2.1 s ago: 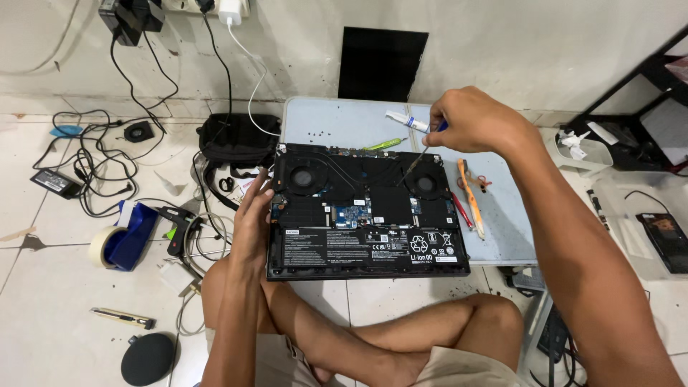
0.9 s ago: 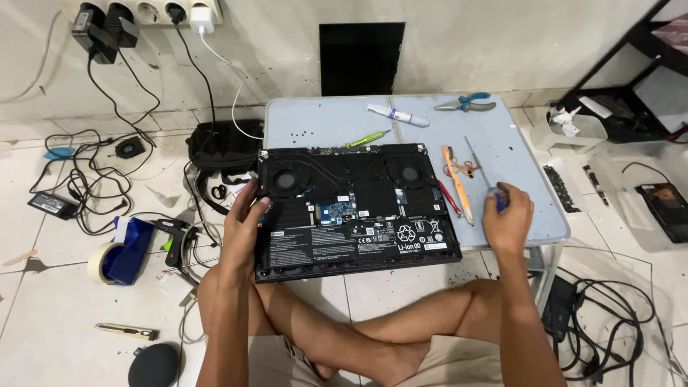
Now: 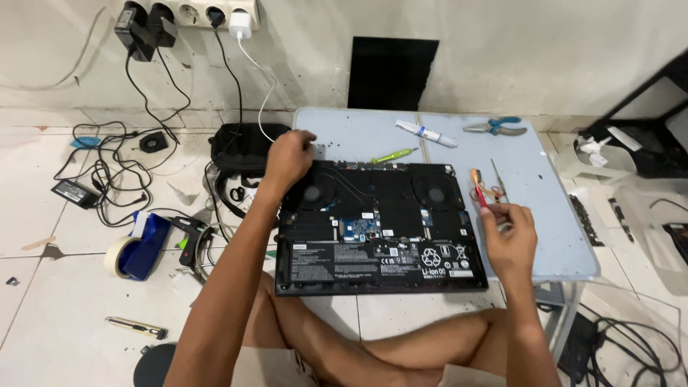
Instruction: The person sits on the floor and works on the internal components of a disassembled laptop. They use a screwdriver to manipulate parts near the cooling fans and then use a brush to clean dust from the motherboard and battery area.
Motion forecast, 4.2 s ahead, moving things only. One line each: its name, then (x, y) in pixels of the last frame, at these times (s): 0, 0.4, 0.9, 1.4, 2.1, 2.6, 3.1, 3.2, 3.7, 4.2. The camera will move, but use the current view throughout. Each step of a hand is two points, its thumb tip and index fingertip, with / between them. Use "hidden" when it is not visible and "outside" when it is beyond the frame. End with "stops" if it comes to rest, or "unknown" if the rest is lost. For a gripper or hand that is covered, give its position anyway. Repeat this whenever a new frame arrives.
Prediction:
red precision screwdriver: (480, 197) (487, 206) (394, 239) (389, 284) (389, 279) (373, 264) (337, 209) (334, 203) (319, 199) (314, 203)
left hand: (310, 147)/(315, 140) (316, 145)/(319, 143) (355, 219)/(360, 214) (359, 264)/(364, 261) (348, 264)/(353, 261) (333, 253)/(341, 243) (295, 214)/(273, 197) stops
right hand: (485, 212)/(491, 210) (491, 223)/(491, 218) (399, 250)/(397, 241) (395, 289)/(390, 278) (393, 284)/(392, 272) (376, 270)/(375, 260) (341, 212)/(340, 202) (337, 208)/(336, 197) (320, 202)/(319, 195) (316, 208)/(316, 200)

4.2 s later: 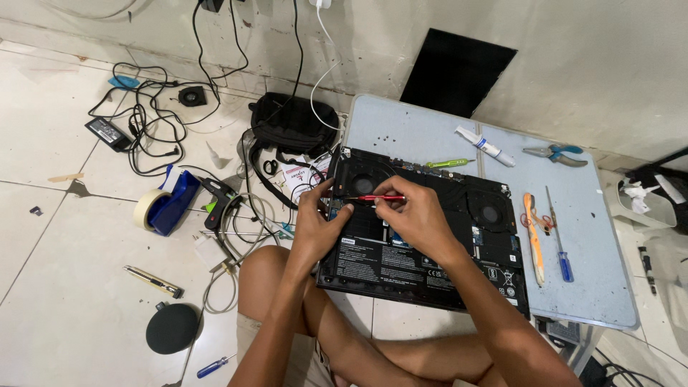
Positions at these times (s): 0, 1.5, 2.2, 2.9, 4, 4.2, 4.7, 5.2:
red precision screwdriver: (375, 198) (353, 180) (346, 186) hidden hidden hidden hidden hidden
left hand: (348, 207)/(328, 180) (352, 209)/(336, 181) (351, 208)/(338, 200) (351, 210)/(342, 199) (335, 208)/(335, 189) (333, 208)/(333, 188) stops
right hand: (374, 203)/(374, 195) (353, 182)/(362, 178) (351, 183)/(360, 179) (355, 181)/(359, 177) (348, 179)/(361, 178) (350, 191)/(368, 188) (352, 177)/(365, 181) (350, 186)/(356, 183)

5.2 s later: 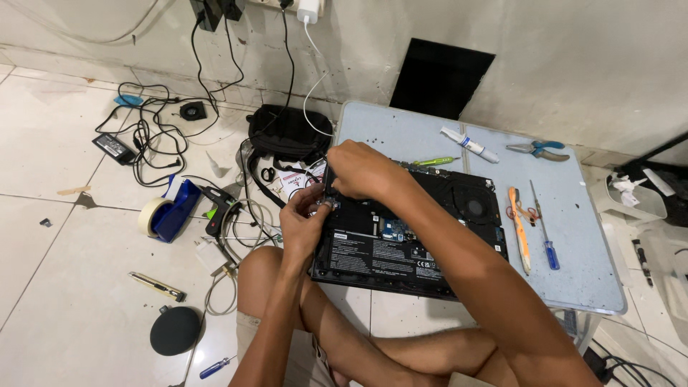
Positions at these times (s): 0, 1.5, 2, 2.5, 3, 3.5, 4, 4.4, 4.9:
red precision screwdriver: hidden (384, 133) (440, 233) (419, 263) (423, 284) (414, 286) (426, 271) (433, 261) (428, 229)
left hand: (328, 206)/(321, 185) (329, 198)/(319, 180) (413, 243)/(412, 230) (398, 252)/(400, 250) (398, 263)/(401, 259) (382, 267)/(385, 264) (386, 247)/(386, 247) (395, 236)/(394, 247) (322, 211)/(325, 194)
right hand: (339, 182)/(345, 179) (386, 139)/(388, 136) (408, 234)/(406, 233) (428, 271)/(411, 256) (427, 290)/(418, 278) (412, 291)/(407, 273) (430, 279)/(430, 266) (434, 266)/(435, 258) (428, 233)/(428, 225)

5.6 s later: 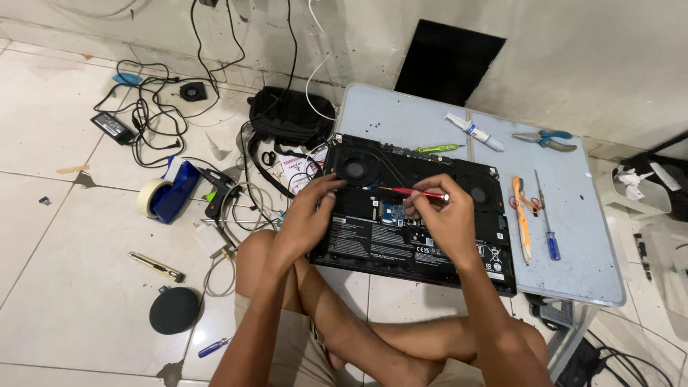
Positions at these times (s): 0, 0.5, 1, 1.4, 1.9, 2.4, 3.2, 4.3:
red precision screwdriver: (413, 192) (405, 189) (404, 190) (399, 181) (386, 169) stops
left hand: (328, 197)/(345, 184) (335, 205)/(347, 186) (336, 206)/(348, 187) (337, 207)/(351, 189) (337, 205)/(349, 189) (338, 205)/(349, 191) (341, 204)/(350, 190) (336, 201)/(346, 185)
right hand: (415, 194)/(413, 188) (406, 191)/(404, 183) (406, 194)/(405, 186) (391, 183)/(392, 179) (376, 173)/(388, 171) (383, 177)/(389, 167) (377, 172)/(385, 170) (379, 190)/(392, 182)

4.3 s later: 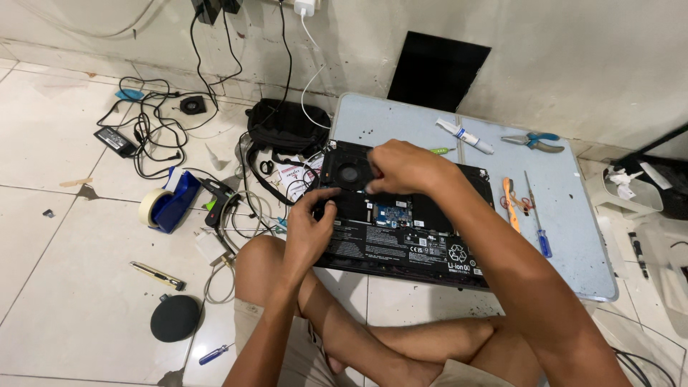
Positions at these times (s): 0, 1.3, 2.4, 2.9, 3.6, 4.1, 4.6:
red precision screwdriver: (375, 172) (374, 175) hidden hidden (398, 110) (381, 120) (432, 179)
left hand: (330, 202)/(340, 187) (327, 199)/(335, 186) (326, 196)/(333, 183) (324, 194)/(330, 179) (332, 196)/(337, 182) (334, 198)/(338, 184) (396, 205)/(396, 193)
right hand: (372, 191)/(384, 183) (375, 186)/(384, 181) (372, 182)/(385, 181) (373, 177)/(393, 182) (388, 128)/(391, 117) (375, 134)/(372, 129) (404, 186)/(405, 183)

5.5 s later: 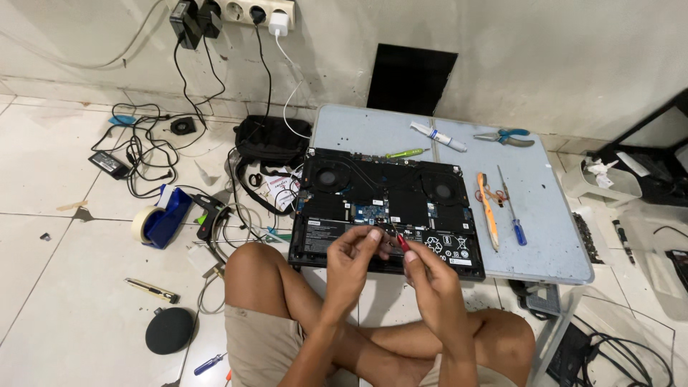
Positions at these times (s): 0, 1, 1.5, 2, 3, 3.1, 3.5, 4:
red precision screwdriver: (404, 245) (416, 273) (403, 251) (393, 220) (379, 215) (377, 213) (361, 195) (359, 196)
left hand: (378, 233)/(384, 235) (382, 247)/(385, 248) (364, 232)/(372, 232) (322, 218)/(319, 204) stops
right hand: (409, 256)/(398, 245) (414, 277)/(417, 269) (403, 253)/(407, 252) (391, 222)/(394, 217) (379, 218)/(378, 211) (376, 217)/(376, 209) (354, 199)/(364, 202) (347, 197)/(365, 202)

